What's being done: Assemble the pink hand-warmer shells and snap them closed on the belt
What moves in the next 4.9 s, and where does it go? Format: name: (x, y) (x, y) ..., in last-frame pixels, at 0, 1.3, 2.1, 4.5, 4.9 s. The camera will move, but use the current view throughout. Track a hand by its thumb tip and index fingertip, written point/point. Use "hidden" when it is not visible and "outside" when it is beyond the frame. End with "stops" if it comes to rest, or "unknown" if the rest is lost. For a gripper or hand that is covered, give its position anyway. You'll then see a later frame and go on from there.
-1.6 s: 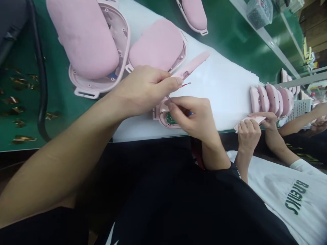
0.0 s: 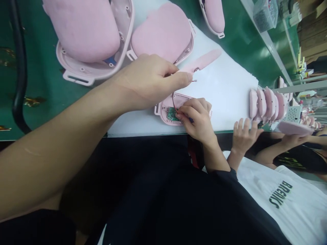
pink hand-warmer shell with lid: (186, 88) (208, 90) hidden (269, 126) (269, 126)
pink hand-warmer shell with lid: (214, 15) (214, 15) (214, 15) (209, 104) (178, 104)
right hand: (178, 112)/(175, 112) (190, 93)/(184, 97) (182, 108)/(176, 112) (222, 126)/(220, 116) (177, 110)/(177, 102)

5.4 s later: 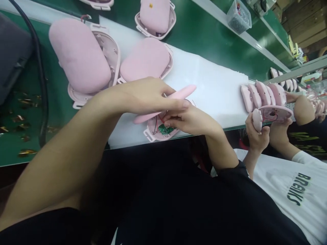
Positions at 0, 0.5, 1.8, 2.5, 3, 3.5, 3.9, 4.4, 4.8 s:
pink hand-warmer shell with lid: (165, 112) (169, 113) (168, 110) (161, 114) (164, 105) stops
left hand: (187, 108)/(165, 111) (191, 109)/(168, 115) (186, 115)/(167, 115) (151, 134)/(152, 101) (145, 109)/(152, 96) (146, 105)/(152, 95) (145, 108)/(153, 97) stops
right hand: (166, 121)/(162, 126) (167, 122)/(160, 128) (181, 132)/(171, 122) (164, 119)/(158, 117) (160, 116)/(156, 119) (161, 114)/(155, 116) (163, 115)/(155, 116) (151, 131)/(156, 127) (168, 122)/(165, 123)

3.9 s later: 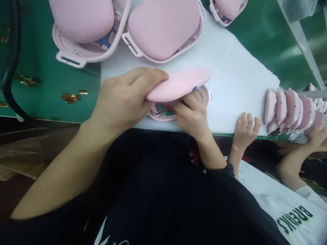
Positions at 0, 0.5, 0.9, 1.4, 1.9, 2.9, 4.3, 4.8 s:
pink hand-warmer shell with lid: hidden hidden hidden hidden hidden (142, 74) (311, 154) (311, 154)
pink hand-warmer shell with orange dot: (228, 9) (228, 9) (228, 9) (228, 9) (228, 9) (228, 9) hidden (179, 106)
left hand: (152, 85)/(166, 75) (151, 86)/(163, 75) (150, 87)/(163, 76) (153, 87)/(164, 77) (152, 87)/(165, 79) (154, 89)/(168, 84) unknown
right hand: (172, 101)/(162, 99) (153, 116)/(161, 113) (175, 111)/(172, 112) (176, 105)/(167, 107) (172, 107)/(167, 110) (176, 108)/(172, 111) (219, 128)/(222, 112) (201, 119)/(196, 113)

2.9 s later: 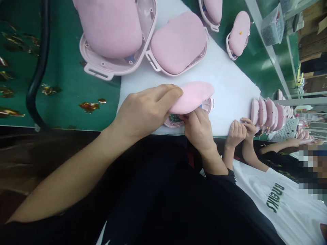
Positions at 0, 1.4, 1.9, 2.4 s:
pink hand-warmer shell with lid: (190, 100) (286, 150) stops
pink hand-warmer shell with orange dot: (239, 35) hidden (185, 113) (184, 110)
right hand: (184, 115)/(180, 118) (215, 131)/(218, 117) (203, 124)/(198, 119) (192, 123)/(192, 123)

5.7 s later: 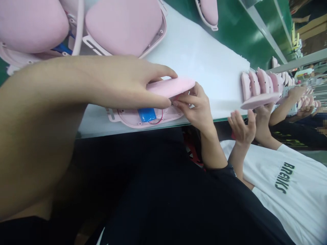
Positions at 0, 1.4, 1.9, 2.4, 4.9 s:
pink hand-warmer shell with orange dot: (161, 97) hidden (247, 112) stops
pink hand-warmer shell with lid: (208, 12) (208, 12) (189, 48) (161, 99) (219, 82)
pink hand-warmer shell with lid: outside outside outside outside (143, 102)
right hand: (174, 99)/(172, 101) (185, 123)/(181, 120) (226, 111)/(216, 108) (199, 115)/(195, 109) (171, 118)/(169, 112)

